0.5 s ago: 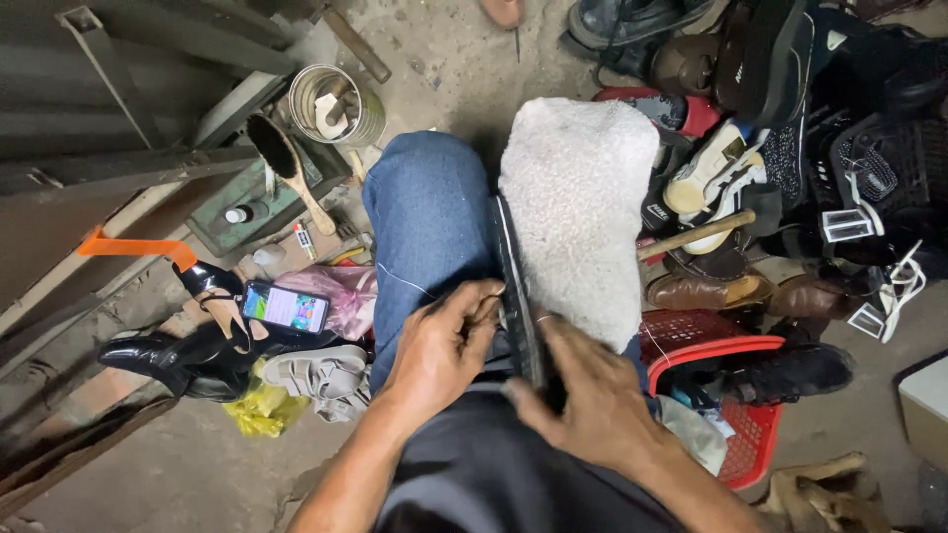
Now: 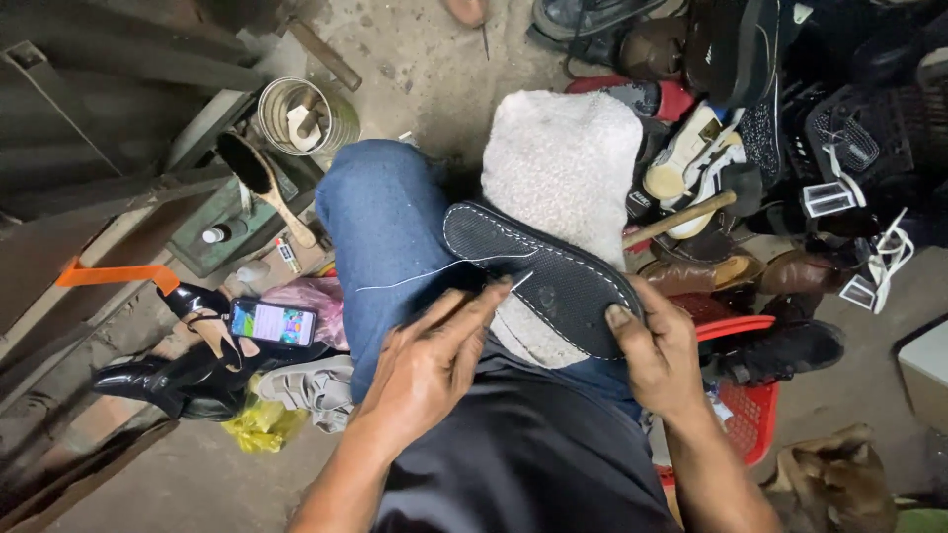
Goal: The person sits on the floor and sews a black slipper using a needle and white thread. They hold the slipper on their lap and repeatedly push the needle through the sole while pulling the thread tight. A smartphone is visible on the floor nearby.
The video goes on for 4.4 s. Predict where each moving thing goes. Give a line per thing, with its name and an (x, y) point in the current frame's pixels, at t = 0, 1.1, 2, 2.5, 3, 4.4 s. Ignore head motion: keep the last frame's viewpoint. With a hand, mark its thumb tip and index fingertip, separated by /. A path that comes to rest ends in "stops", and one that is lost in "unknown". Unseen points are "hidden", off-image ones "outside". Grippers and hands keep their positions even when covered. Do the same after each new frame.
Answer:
black slipper with white stitching: (542, 278) (515, 283) (476, 287) stops
sewing needle (hooked awl): (518, 283) (482, 271) (456, 256) (452, 260) (458, 264) hidden
white thread: (437, 271) (437, 271) (437, 271) (490, 270) hidden hidden
left hand: (478, 332)/(503, 284) (443, 304)/(473, 277) (446, 264)/(445, 258) (445, 268)/(444, 262) (459, 270)/(462, 267) (456, 338)/(447, 351)
right hand: (614, 309)/(596, 293) (538, 343)/(541, 289) (500, 262)/(510, 255) (512, 284)/(511, 275) (503, 269)/(484, 255) (464, 371)/(489, 272)

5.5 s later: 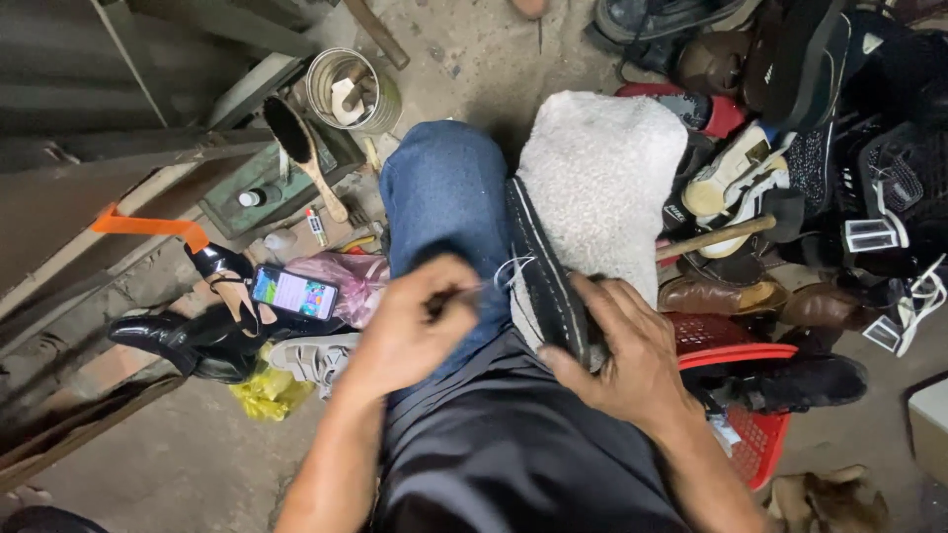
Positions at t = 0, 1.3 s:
sewing needle (hooked awl): (462, 293) (524, 324)
white thread: (511, 269) (440, 279)
left hand: (468, 300)/(483, 296) (511, 316)/(519, 285)
right hand: (546, 343)/(569, 281) (559, 387)/(574, 299)

